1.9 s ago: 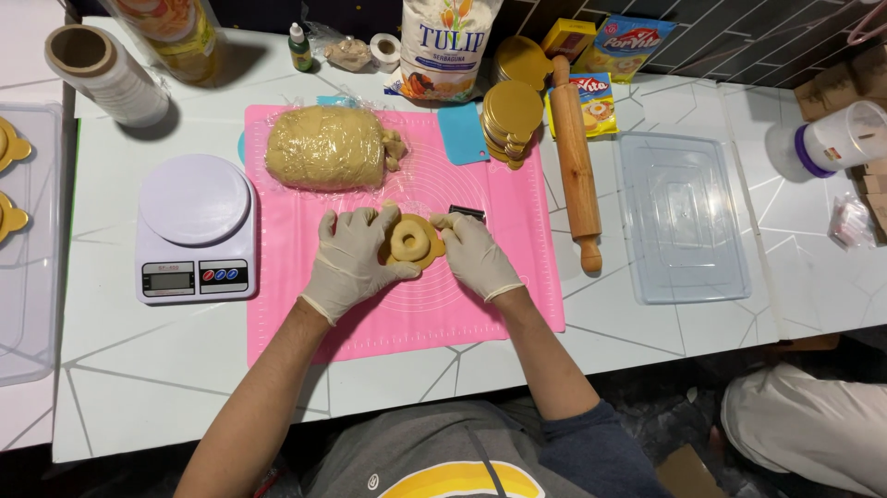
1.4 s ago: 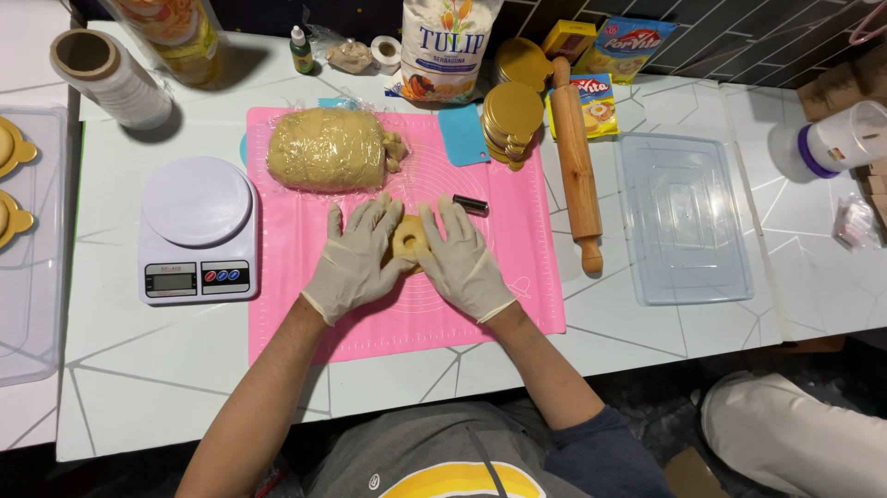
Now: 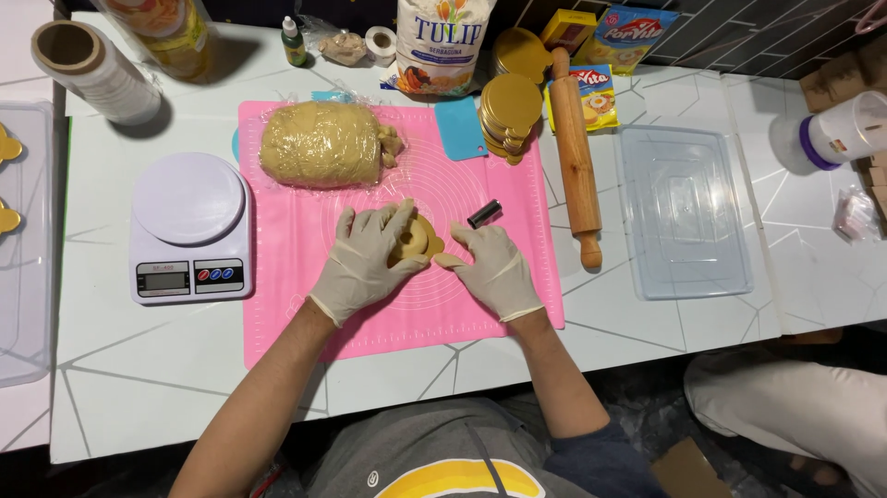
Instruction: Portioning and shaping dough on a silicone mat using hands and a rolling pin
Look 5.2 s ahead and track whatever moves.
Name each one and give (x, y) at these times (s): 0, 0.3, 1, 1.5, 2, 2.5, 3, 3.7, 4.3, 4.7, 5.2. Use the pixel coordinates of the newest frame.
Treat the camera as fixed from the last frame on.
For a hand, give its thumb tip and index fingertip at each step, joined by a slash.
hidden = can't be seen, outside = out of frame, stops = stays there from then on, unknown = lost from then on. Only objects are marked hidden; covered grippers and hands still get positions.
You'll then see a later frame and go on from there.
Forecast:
dough ring on gold round board: (414, 239) (413, 239) (459, 264) (483, 254) (454, 231) (421, 234) (587, 154) (643, 143) (647, 145) (650, 144) (643, 135)
left hand: (428, 264)/(412, 200) (427, 273)/(393, 196) (435, 291)/(442, 248) (452, 266)/(448, 227) (421, 226)/(424, 215) (417, 214)/(408, 204) (392, 202)/(398, 192) (398, 213)/(397, 194) (402, 216)/(399, 196) stops
right hand: (436, 264)/(452, 234) (431, 259)/(442, 240) (492, 243)/(496, 238) (502, 227)/(507, 235) (477, 212)/(478, 226) (444, 231)/(442, 230) (603, 164)/(601, 165) (655, 155)/(667, 152) (637, 167)/(651, 171) (633, 167)/(658, 163) (612, 172)/(622, 156)

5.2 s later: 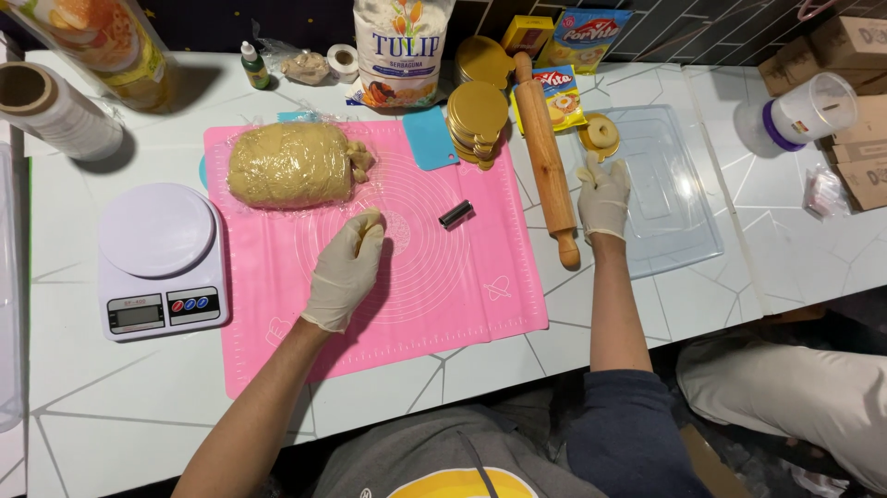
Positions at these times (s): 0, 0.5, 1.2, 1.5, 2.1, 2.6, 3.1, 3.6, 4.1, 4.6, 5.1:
clear plastic lid tray: (649, 191) (649, 192) (649, 203) (649, 203) (649, 203) (649, 203) (649, 203) (649, 203) (652, 195) (643, 226) (641, 228)
left hand: (375, 234)/(371, 212) (378, 233)/(374, 211) (500, 343)/(479, 326) (519, 361)/(480, 365) (316, 221)/(307, 167) (326, 225)/(330, 182) (374, 205)/(300, 155) (335, 220)/(330, 181) (339, 233)/(339, 200) (335, 232)/(336, 201) (342, 236)/(342, 205)
right hand: (582, 173)/(590, 156) (582, 168)/(593, 154) (524, 222)/(544, 177) (520, 223)/(472, 189) (584, 180)/(593, 174) (589, 177)/(597, 170) (354, 317)/(380, 322) (368, 291)/(368, 292) (589, 192)/(601, 186) (587, 226)/(589, 221) (581, 229)/(586, 216)

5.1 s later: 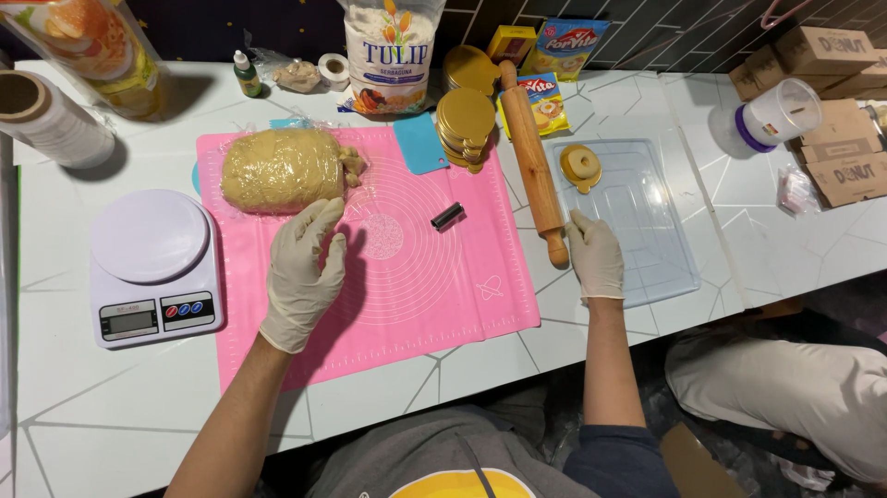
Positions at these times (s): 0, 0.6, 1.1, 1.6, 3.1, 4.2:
small lump of dough scraps: (352, 166) (352, 166) (352, 166) (352, 166) (352, 166) (374, 244)
left hand: (338, 235)/(338, 204) (454, 312)/(449, 280) (476, 318)/(457, 333) (385, 208)/(358, 165) (279, 204)/(279, 211) (366, 224)/(380, 207)
right hand: (569, 226)/(573, 214) (560, 260)/(582, 194) (520, 257)/(462, 226) (354, 358)/(380, 370) (352, 116)/(342, 113) (358, 253)/(350, 213)

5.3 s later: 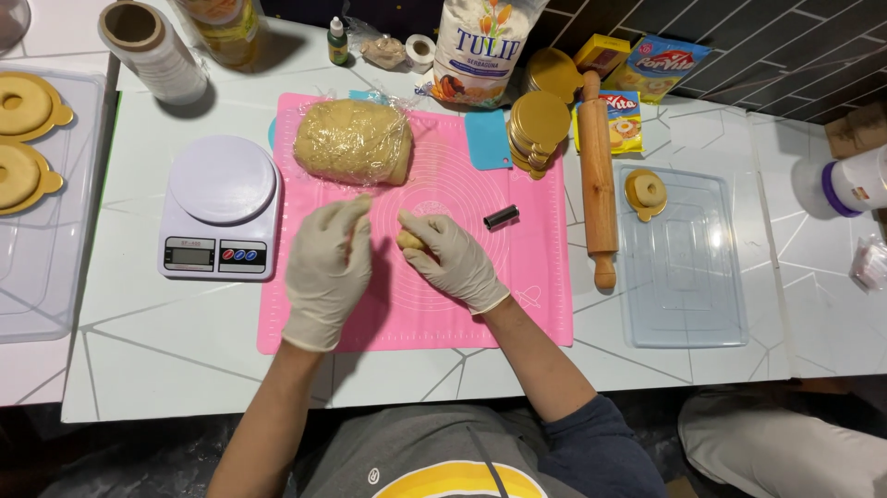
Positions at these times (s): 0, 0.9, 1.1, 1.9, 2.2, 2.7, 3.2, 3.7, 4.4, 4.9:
small lump of dough scraps: (410, 239) (412, 239) (412, 240) (414, 220) (419, 223) (415, 217) (338, 185) (291, 183) (227, 181) (227, 181)
left hand: (367, 222)/(369, 206) (236, 273)/(231, 256) (230, 283)/(229, 250) (428, 224)/(425, 198) (425, 229)/(418, 178) (427, 229)/(419, 198) (354, 178)/(344, 156) (273, 166)/(204, 125) (435, 252)/(439, 225) (387, 173)/(342, 128)
right hand: (404, 251)/(398, 218) (404, 245)/(401, 234) (405, 245)/(404, 238) (417, 235)/(428, 194) (421, 232)/(426, 199) (415, 231)/(425, 198) (441, 221)/(456, 175) (445, 224)/(453, 181) (442, 219)/(441, 186) (447, 219)/(444, 200)

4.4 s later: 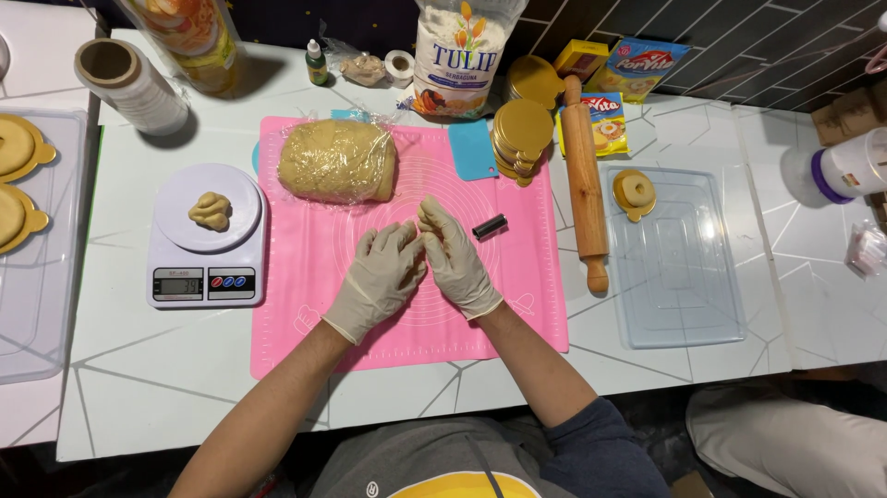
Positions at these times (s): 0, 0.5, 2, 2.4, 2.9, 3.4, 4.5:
blue plastic dough scraper: (473, 149) (473, 149) (403, 136) (390, 130) (373, 127) hidden hidden
left hand: (424, 267)/(426, 240) (370, 193)/(321, 152) (298, 175)/(302, 175) (296, 177)/(302, 175) (304, 173)/(306, 176) (304, 172)/(307, 173) (313, 171)/(310, 175)
right hand: (427, 236)/(425, 202) (432, 236)/(428, 217) (395, 140)/(418, 85) (384, 126)/(402, 78) (372, 122)/(394, 79) (379, 158)/(369, 117) (391, 158)/(385, 129)

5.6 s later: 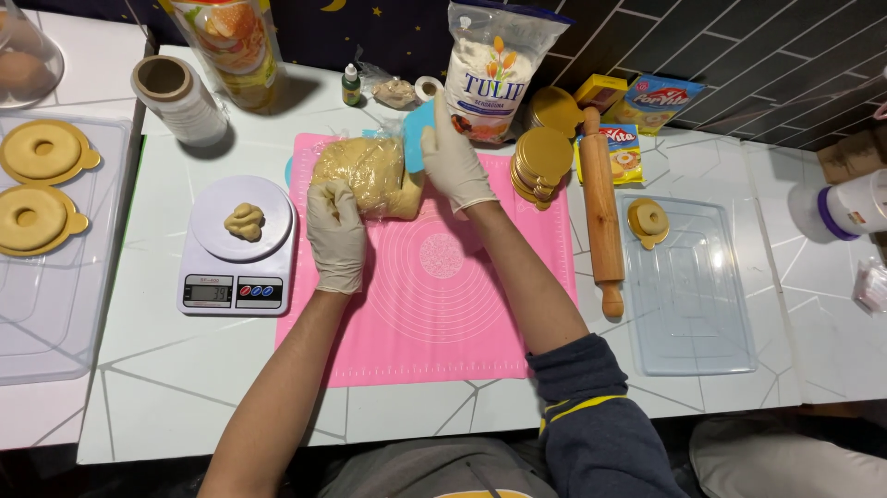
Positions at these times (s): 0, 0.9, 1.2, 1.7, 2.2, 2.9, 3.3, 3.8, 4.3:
blue plastic dough scraper: (420, 137) (394, 170) (398, 167) (403, 170) (421, 183) (479, 209) (474, 216) stops
left hand: (344, 192)/(342, 197) (343, 192)/(342, 195) (339, 187)/(338, 192) (343, 191)/(341, 193) (339, 189)/(337, 195) (411, 225)/(406, 192) (434, 208)/(407, 168) (433, 180)/(410, 182) (429, 236)/(413, 182)
right hand: (424, 131)/(437, 87) (402, 197)/(396, 153) (398, 189)/(418, 136) (393, 195)/(409, 188) (420, 185)/(436, 140) (489, 211)/(508, 176) (486, 222)/(506, 186) stops

